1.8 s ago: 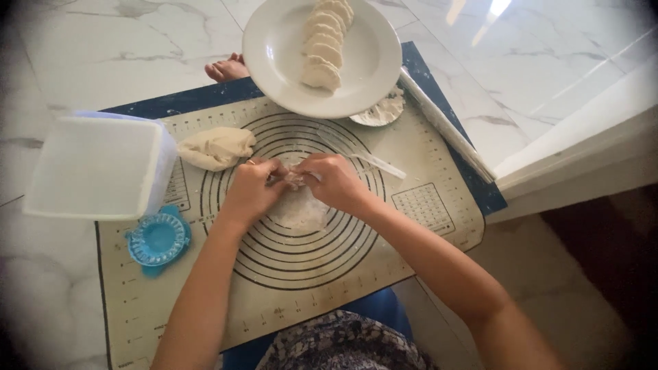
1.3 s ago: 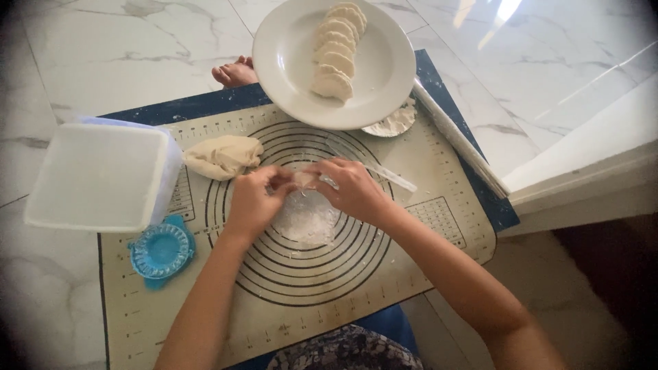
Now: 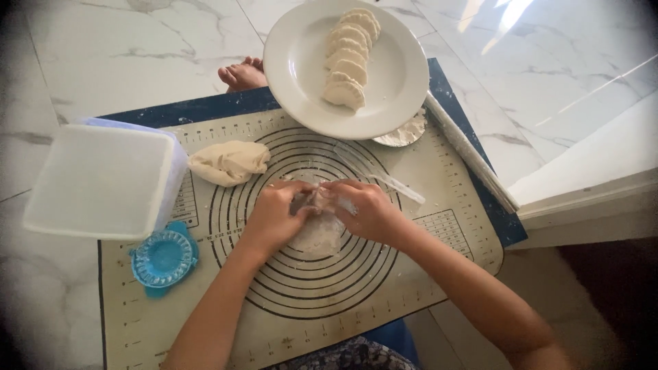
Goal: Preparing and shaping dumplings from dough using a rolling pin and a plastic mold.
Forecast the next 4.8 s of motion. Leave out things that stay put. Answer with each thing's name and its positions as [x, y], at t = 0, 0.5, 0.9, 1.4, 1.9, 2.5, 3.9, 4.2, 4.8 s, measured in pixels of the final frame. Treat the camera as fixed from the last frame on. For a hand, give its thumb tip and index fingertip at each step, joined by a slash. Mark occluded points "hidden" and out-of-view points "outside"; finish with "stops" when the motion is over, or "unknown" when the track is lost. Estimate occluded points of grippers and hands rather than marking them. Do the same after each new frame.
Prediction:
small piece of dough: [320, 198] [314, 197] [312, 197] [311, 188] [313, 196] [310, 199] hidden hidden [327, 219]
left hand: [312, 211]/[313, 193] [312, 213]/[310, 191] [303, 200]/[303, 192] [292, 201]/[295, 188] [308, 202]/[302, 189] [299, 212]/[302, 187] [251, 198]/[229, 168] [282, 177]/[260, 162] [332, 230]/[324, 213]
right hand: [332, 205]/[327, 194] [324, 201]/[318, 188] [322, 195]/[317, 194] [318, 200]/[316, 176] [320, 195]/[312, 185] [312, 201]/[310, 193] [273, 183]/[282, 133] [306, 175]/[306, 153] [472, 163]/[482, 155]

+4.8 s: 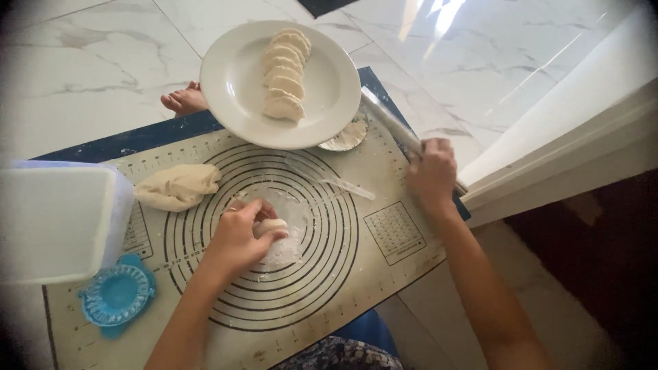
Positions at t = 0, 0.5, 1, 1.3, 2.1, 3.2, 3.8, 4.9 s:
small piece of dough: [273, 227] [262, 241] stops
steel rolling pin: [410, 141] [325, 196] [236, 153] [230, 160] [219, 138] [219, 157] [224, 164] [235, 148]
clear plastic knife: [342, 185] [342, 185] [342, 185] [320, 186] [240, 174] [235, 199] [252, 183] [276, 146]
left hand: [282, 237]/[272, 221] [290, 228]/[269, 192] [237, 205]/[251, 214] [212, 200]/[244, 201] [191, 191]/[211, 187] [196, 192]/[217, 179] [194, 193]/[222, 200] [237, 216]/[222, 189]
right hand: [414, 156]/[421, 148] [347, 196]/[346, 190] [323, 193]/[325, 163] [328, 189]/[327, 185] [235, 175]/[240, 177] [228, 200]/[238, 202] [254, 179]/[261, 186] [278, 145]/[279, 151]

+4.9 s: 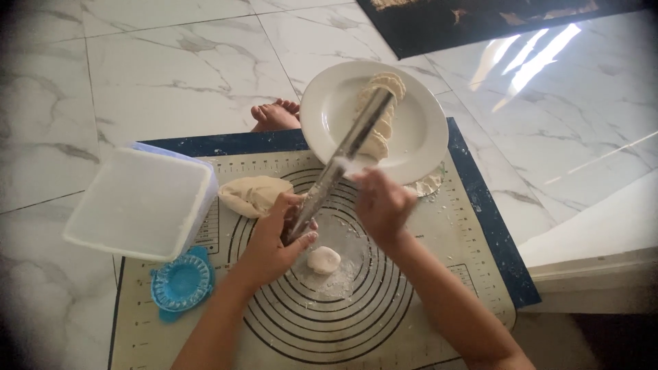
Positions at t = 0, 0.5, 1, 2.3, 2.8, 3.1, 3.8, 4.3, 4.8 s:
small piece of dough: [323, 260] [323, 260] [323, 260] [323, 260] [323, 260] [323, 260] [322, 276] [348, 248] [348, 248]
steel rolling pin: [335, 172] [342, 167] [343, 165] [333, 159] [298, 143] [344, 167] [333, 171] [360, 248] [339, 240]
clear plastic knife: [364, 175] [365, 177] [352, 188] [342, 208] [378, 193] [424, 236] [448, 231] stops
left hand: [315, 234]/[308, 205] [301, 226]/[303, 199] [294, 222]/[301, 194] [293, 220]/[292, 196] [291, 207]/[293, 202] [310, 216]/[300, 201] [308, 220]/[291, 202] [324, 268]/[321, 243] [325, 219]/[310, 177]
right hand: [363, 173]/[361, 178] [361, 174]/[356, 180] [352, 185]/[352, 195] [331, 211]/[336, 212] [350, 201]/[380, 193] [408, 237]/[417, 230] [311, 286]/[312, 267] [371, 262]/[382, 216] [367, 210]/[376, 174]

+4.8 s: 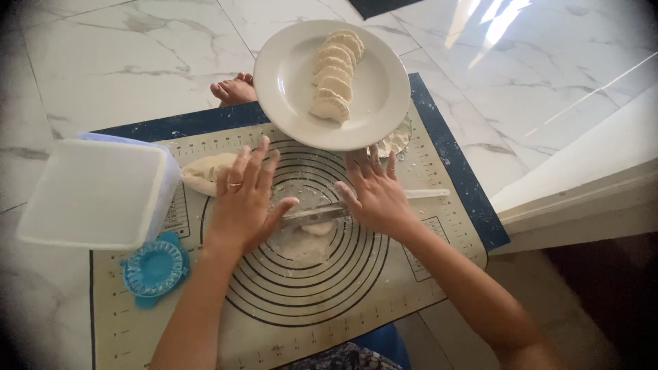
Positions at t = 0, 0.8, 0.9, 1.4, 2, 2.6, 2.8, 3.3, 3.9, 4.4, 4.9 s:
steel rolling pin: [314, 215] [320, 219] [322, 229] [323, 227] [322, 222] [328, 224] [327, 220] [332, 233] [324, 230] [321, 212] [321, 210]
left hand: [296, 195]/[277, 154] [308, 199]/[270, 151] [314, 224]/[273, 169] [315, 213]/[271, 162] [310, 203]/[272, 157] [320, 212]/[270, 167] [311, 201]/[267, 163] [322, 224]/[269, 177] [320, 221]/[270, 175] [316, 186]/[276, 143] [313, 182]/[275, 139]
right hand: [339, 182]/[346, 146] [348, 186]/[358, 153] [351, 205]/[363, 168] [351, 201]/[366, 166] [349, 196]/[365, 164] [353, 197]/[364, 165] [347, 188]/[359, 158] [356, 206]/[369, 170] [352, 201]/[370, 167] [349, 173]/[371, 138] [345, 172]/[368, 138]

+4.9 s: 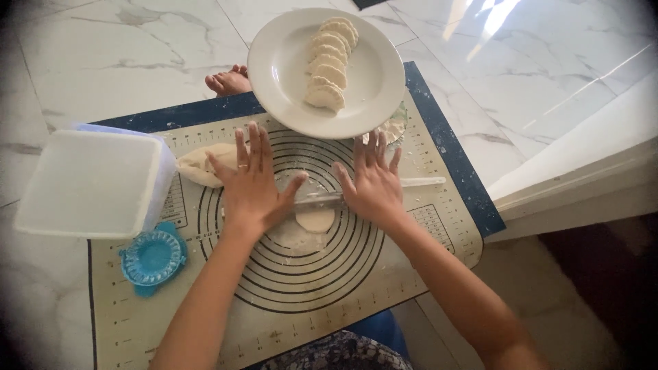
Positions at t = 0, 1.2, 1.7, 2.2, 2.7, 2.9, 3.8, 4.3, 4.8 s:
steel rolling pin: [314, 201] [315, 208] [317, 211] [318, 225] [372, 178] [377, 170] [374, 159] stops
left hand: [305, 173]/[267, 130] [311, 190]/[274, 140] [315, 198]/[274, 149] [324, 229]/[274, 174] [325, 200]/[319, 178] [334, 214]/[328, 194] [309, 227]/[304, 207] [287, 186]/[278, 165] [284, 186]/[277, 167]
right hand: [338, 163]/[360, 130] [341, 169]/[364, 134] [345, 175]/[368, 145] [346, 211]/[362, 173] [404, 189]/[403, 171] [405, 184]/[407, 165] [364, 155]/[371, 131] [310, 264]/[306, 217] [304, 262]/[296, 212]

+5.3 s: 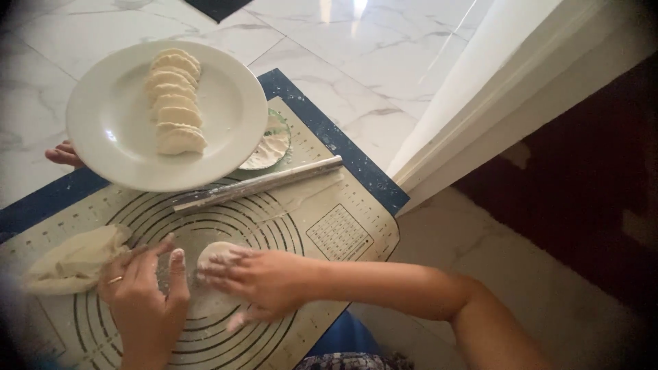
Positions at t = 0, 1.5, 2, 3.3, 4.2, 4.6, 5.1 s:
small piece of dough: [220, 261] [220, 261] [220, 261] [226, 278] [190, 264] [198, 256] [193, 247]
clear plastic knife: [295, 207] [275, 218] [265, 226] [256, 263] [299, 218] stops
left hand: [177, 258]/[170, 247] [203, 260]/[163, 237] [247, 290]/[203, 237] [226, 275]/[217, 263] [196, 266]/[180, 255] [202, 267]/[182, 254] outside
right hand: [232, 326]/[203, 277] [267, 219]/[253, 218] [240, 230]/[239, 231] [260, 256]/[257, 255] [217, 265]/[211, 260] [217, 249]/[209, 242] [204, 241]/[192, 233]

